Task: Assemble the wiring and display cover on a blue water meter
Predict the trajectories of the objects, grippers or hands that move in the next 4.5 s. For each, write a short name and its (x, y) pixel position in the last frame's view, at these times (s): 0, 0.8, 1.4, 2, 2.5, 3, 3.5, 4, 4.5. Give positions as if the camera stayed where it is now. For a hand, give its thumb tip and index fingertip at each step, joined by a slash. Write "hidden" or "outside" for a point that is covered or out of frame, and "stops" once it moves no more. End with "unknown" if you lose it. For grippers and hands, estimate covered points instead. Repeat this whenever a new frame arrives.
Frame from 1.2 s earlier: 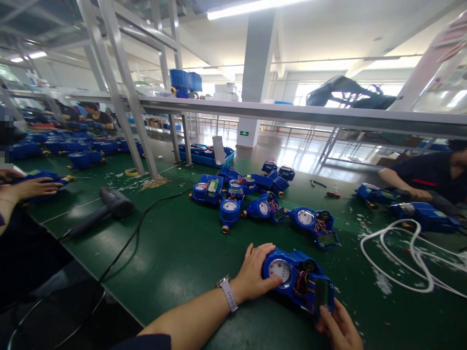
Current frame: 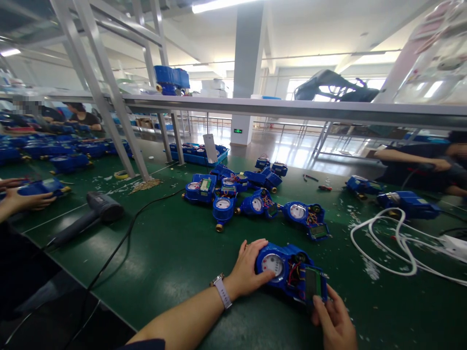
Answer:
left hand: (273, 274)/(269, 244) (274, 273)/(268, 243) (262, 232)/(262, 224) (272, 214)/(268, 201) (268, 213)/(266, 202) (266, 217)/(268, 210) (259, 229)/(259, 223) (273, 246)/(275, 238) (272, 283)/(265, 240)
right hand: (314, 294)/(320, 283) (311, 293)/(320, 282) (314, 294)/(316, 281) (318, 293)/(315, 279) (319, 293)/(314, 278) (319, 294)/(314, 277) (312, 295)/(314, 276) (306, 298)/(312, 275) (304, 295)/(315, 274)

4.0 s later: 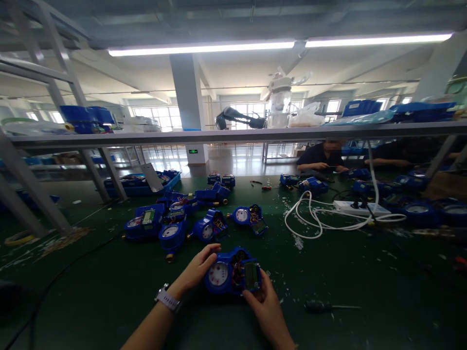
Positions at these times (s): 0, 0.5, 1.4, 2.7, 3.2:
blue water meter with display cover: (231, 272) (231, 271) (232, 272) (230, 264) (229, 261)
left hand: (216, 254)/(220, 246) (222, 291)/(212, 252) (224, 295)/(214, 255) (223, 272)/(218, 245) (220, 243)/(219, 233)
right hand: (247, 289)/(254, 266) (245, 287)/(256, 264) (254, 280)/(262, 270) (208, 325)/(211, 288) (281, 342)/(276, 324)

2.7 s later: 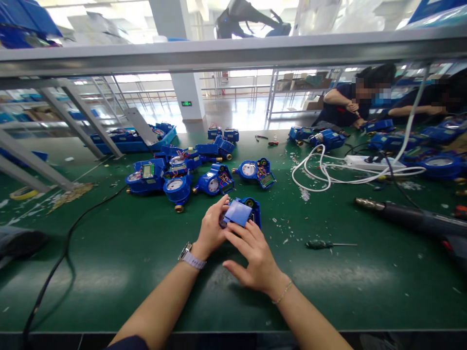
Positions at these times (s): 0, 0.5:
left hand: (234, 220)/(227, 196) (230, 195)/(227, 186)
right hand: (225, 262)/(225, 234) (289, 271)/(284, 258)

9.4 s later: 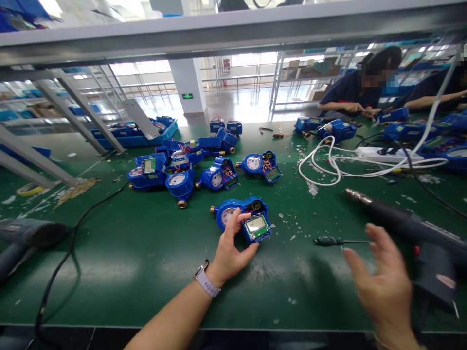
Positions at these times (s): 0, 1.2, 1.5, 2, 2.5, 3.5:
blue water meter with display cover: (242, 217) (237, 217) (231, 218) (237, 221) stops
left hand: (255, 243)/(239, 209) (249, 246)/(227, 208) (240, 232)/(228, 203) (243, 235)/(247, 229) (255, 243)/(246, 226) (254, 243)/(241, 217)
right hand: (345, 250)/(374, 229) (264, 229)/(276, 205) (262, 217)/(271, 200) (262, 227)/(273, 205) (255, 248)/(264, 224) (245, 274)/(252, 228)

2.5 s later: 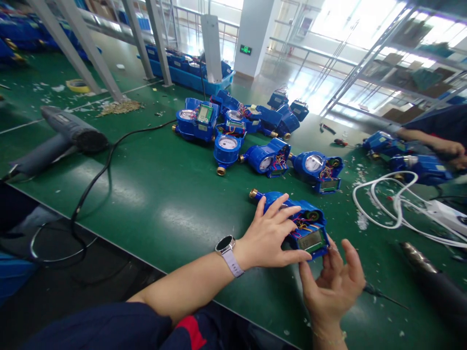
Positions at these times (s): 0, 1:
left hand: (311, 261)/(298, 234) (301, 255)/(296, 222)
right hand: (297, 259)/(331, 246) (325, 309)/(349, 258)

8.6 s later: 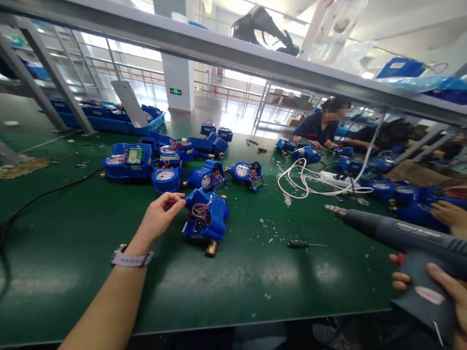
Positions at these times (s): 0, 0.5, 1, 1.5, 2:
blue water meter with display cover: (206, 216) (206, 216) (203, 216) (196, 213) (196, 212)
left hand: (185, 200)/(181, 204) (187, 205)/(185, 197) (187, 209)/(183, 195) (189, 211)/(179, 196) (186, 208)/(177, 195)

